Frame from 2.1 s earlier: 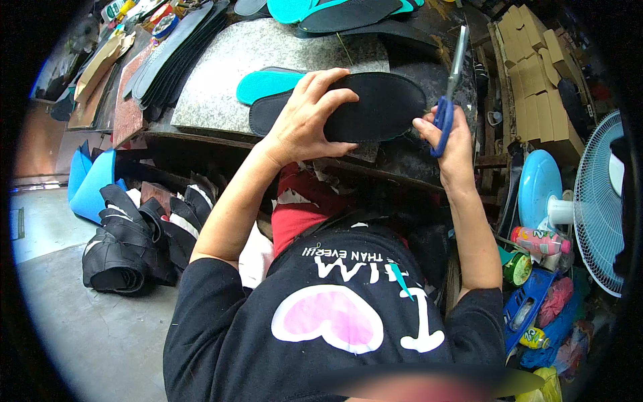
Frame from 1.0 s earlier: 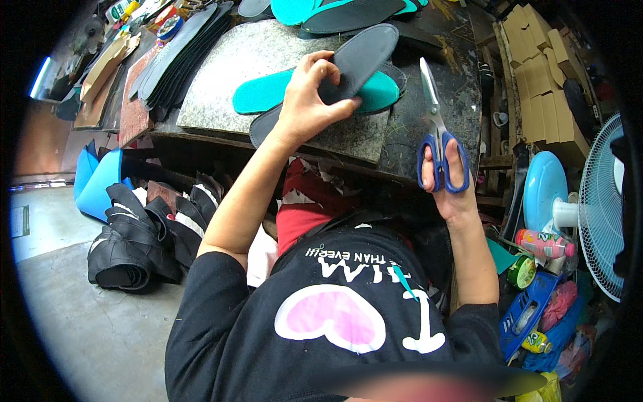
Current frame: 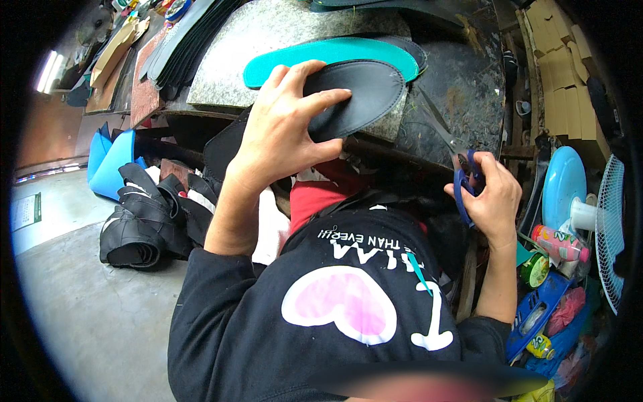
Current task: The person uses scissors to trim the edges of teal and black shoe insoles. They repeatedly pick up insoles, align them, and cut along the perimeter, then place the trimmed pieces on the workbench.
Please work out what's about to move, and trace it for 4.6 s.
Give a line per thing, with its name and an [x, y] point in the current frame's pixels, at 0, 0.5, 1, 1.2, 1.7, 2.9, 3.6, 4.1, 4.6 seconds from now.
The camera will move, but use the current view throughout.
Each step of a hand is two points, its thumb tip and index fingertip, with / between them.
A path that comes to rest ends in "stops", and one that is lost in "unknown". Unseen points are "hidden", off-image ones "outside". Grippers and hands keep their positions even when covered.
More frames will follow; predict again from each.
blue-handled scissors: [454, 153] [463, 154] [455, 157] [455, 154] [452, 144] [459, 114] [503, 64] [493, 62] [508, 71]
black insole with teal backing: [311, 111] [310, 114] [324, 118] [320, 113] [331, 112] [318, 57] [339, 67] [357, 90] [321, 27]
teal insole with black backing: [330, 54] [330, 54] [330, 54] [330, 54] [330, 54] [330, 54] [368, 80] [378, 105] [380, 70]
left hand: [330, 136]/[344, 91] [324, 149]/[348, 98] [332, 150]/[356, 104] [331, 147]/[350, 99] [346, 150]/[352, 97] [348, 79]/[331, 33] [352, 102]/[353, 45] [360, 121]/[361, 72] [345, 75]/[305, 14]
right hand: [447, 182]/[475, 161] [454, 176]/[479, 164] [444, 187]/[463, 171] [447, 179]/[467, 168] [493, 175]/[442, 196] [475, 139]/[446, 146] [465, 82]/[479, 74] [434, 85]/[461, 68] [453, 74]/[478, 73]

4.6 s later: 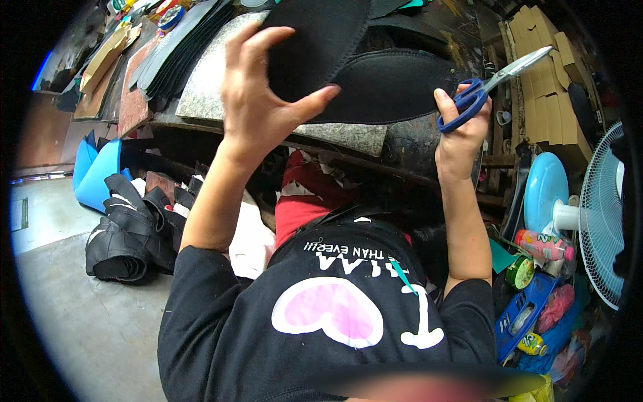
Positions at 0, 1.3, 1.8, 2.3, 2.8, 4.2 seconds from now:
blue-handled scissors: [489, 85] [428, 112] [430, 118] [486, 115] [487, 123] [470, 109]
black insole with teal backing: [313, 45] [311, 127] [313, 120] [366, 148] [178, 34] hidden
teal insole with black backing: [367, 88] [311, 127] [314, 130] [361, 148] [184, 35] hidden
black insole with teal backing: [345, 54] [345, 54] [345, 54] [345, 54] [345, 54] [322, 118]
left hand: [334, 93]/[300, 32] [288, 88]/[350, 102] [303, 100]/[350, 109] [349, 183]/[383, 126] [187, 45]/[175, 27] [336, 123]/[344, 99]
right hand: [436, 90]/[460, 88] [423, 140]/[449, 122] [435, 150]/[453, 132] [448, 137]/[463, 118] [459, 136]/[465, 134] [440, 135]/[459, 127]

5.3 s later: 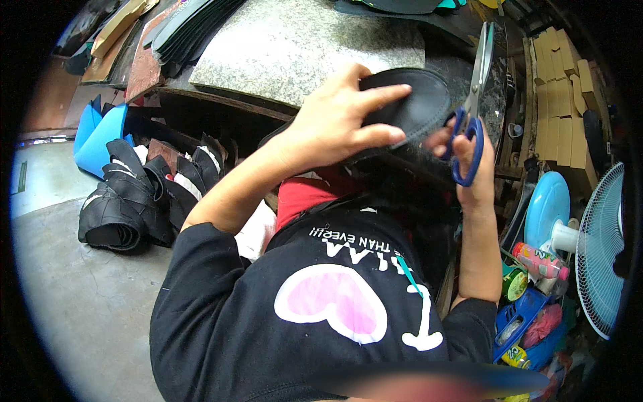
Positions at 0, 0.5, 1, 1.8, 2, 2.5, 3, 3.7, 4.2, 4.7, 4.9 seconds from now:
blue-handled scissors: [472, 106] [509, 106] [502, 102] [449, 121] [478, 114] [475, 93] [387, 155] [398, 143] [457, 98] [462, 118] [467, 116]
black insole with teal backing: [362, 116] [410, 122] [396, 119] [354, 115] [340, 92] [374, 114] [331, 89] [343, 101] [385, 114] [279, 12] [204, 2]
left hand: [393, 133]/[404, 89] [329, 87]/[329, 49] [383, 133]/[394, 109] [340, 97]/[376, 101] [359, 124]/[351, 62] [359, 112]/[361, 78] [320, 92]/[313, 60] [335, 110]/[336, 80] [366, 133]/[343, 74] [256, 46]/[259, 29] [191, 12]/[195, 1]
right hand: [448, 128]/[452, 124] [473, 108]/[487, 110] [468, 111]/[475, 109] [452, 149]/[471, 133] [456, 138]/[464, 129] [431, 109]/[450, 102] [392, 189]/[372, 180] [410, 164]/[387, 172] [412, 118]/[431, 110] [436, 132]/[452, 127] [440, 131]/[454, 129]

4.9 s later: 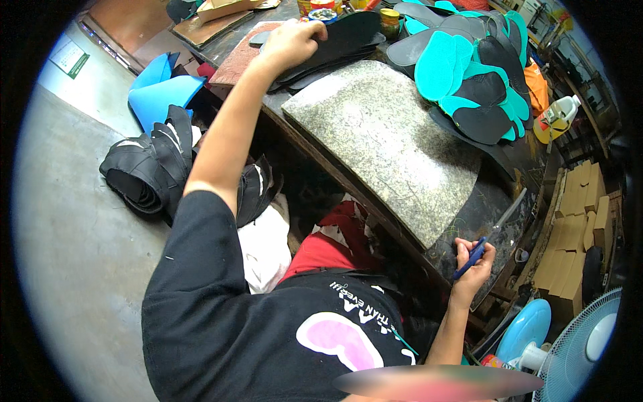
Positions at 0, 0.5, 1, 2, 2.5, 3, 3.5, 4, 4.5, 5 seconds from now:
blue-handled scissors: [487, 238] [489, 235] [505, 245] [481, 218] [481, 181] [469, 120] [483, 116] [508, 189] [467, 251] [468, 255]
black insole with teal backing: hidden hidden [501, 141] [424, 170] [406, 138] [395, 124] [391, 115] [413, 201] [372, 181] [373, 185]
teal insole with black backing: hidden hidden hidden [456, 178] [440, 172] stops
left hand: [313, 44]/[320, 35] [367, 60]/[356, 36] [459, 133]/[478, 132] [413, 182]/[407, 152] [421, 153]/[413, 110] [407, 124]/[391, 95] [406, 131]/[395, 96] [419, 232]/[446, 203] [384, 200]/[395, 182] [385, 207]/[397, 188]
right hand: [462, 245]/[473, 246] [461, 242]/[473, 242] [476, 243]/[483, 244] [447, 235]/[458, 232] [472, 203]/[487, 207] [472, 143]/[493, 136] [482, 127]/[490, 137] [476, 201]/[487, 193] [455, 266]/[475, 257] [465, 279]/[484, 267]

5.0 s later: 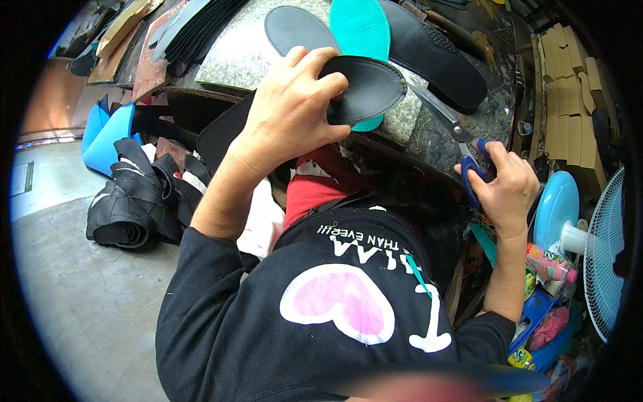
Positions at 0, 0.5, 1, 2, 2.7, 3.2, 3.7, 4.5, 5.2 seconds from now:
blue-handled scissors: [460, 138] [467, 107] [443, 131] [431, 100] [476, 72] [502, 106] [482, 106] [480, 102] [431, 77]
black insole with teal backing: [306, 103] [328, 139] [301, 71] [282, 118] [364, 101] [396, 95] outside [191, 7] [191, 7]
black insole with teal backing: [309, 45] [309, 45] [309, 45] [309, 45] [309, 45] [309, 45] [309, 45] [319, 98] [308, 22]
left hand: [333, 119]/[334, 92] [359, 165]/[371, 132] [328, 98]/[309, 68] [293, 63]/[355, 81] [372, 141]/[370, 79] [338, 101]/[333, 37] [208, 16]/outside [358, 105]/[350, 58] [330, 50]/[355, 25]
right hand: [467, 167]/[484, 147] [436, 148]/[453, 127] [461, 178]/[436, 161] [429, 132]/[450, 112] [432, 103]/[449, 84] [470, 114]/[482, 102] [452, 123]/[464, 119] [451, 116]/[461, 113] [419, 101]/[415, 105]

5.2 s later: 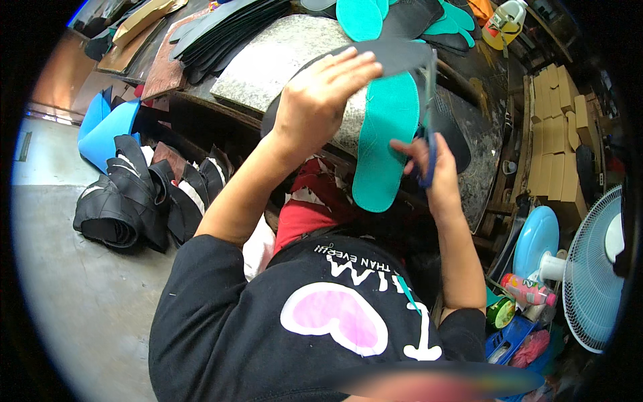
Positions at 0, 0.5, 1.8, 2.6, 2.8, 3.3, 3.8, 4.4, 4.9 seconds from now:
blue-handled scissors: [429, 121] [471, 146] [456, 187] [443, 159] [440, 155] [446, 158] [508, 142] [504, 147] [510, 153]
black insole with teal backing: [347, 65] [414, 172] [378, 159] [353, 134] [362, 145] [342, 124] [392, 131] [402, 115] [410, 113]
left hand: [347, 87]/[373, 68] [372, 187]/[378, 162] [357, 179]/[380, 153] [343, 98]/[370, 120] [355, 119]/[365, 132] [358, 145]/[365, 105] [331, 140]/[361, 88] [286, 106]/[274, 77] [356, 85]/[358, 56]
right hand: [416, 141]/[412, 144] [432, 167]/[447, 154] [442, 204]/[455, 202] [433, 185]/[458, 163] [436, 183]/[459, 166] [436, 178]/[448, 179] [477, 145]/[489, 136] [473, 145]/[485, 141] [480, 148]/[491, 145]

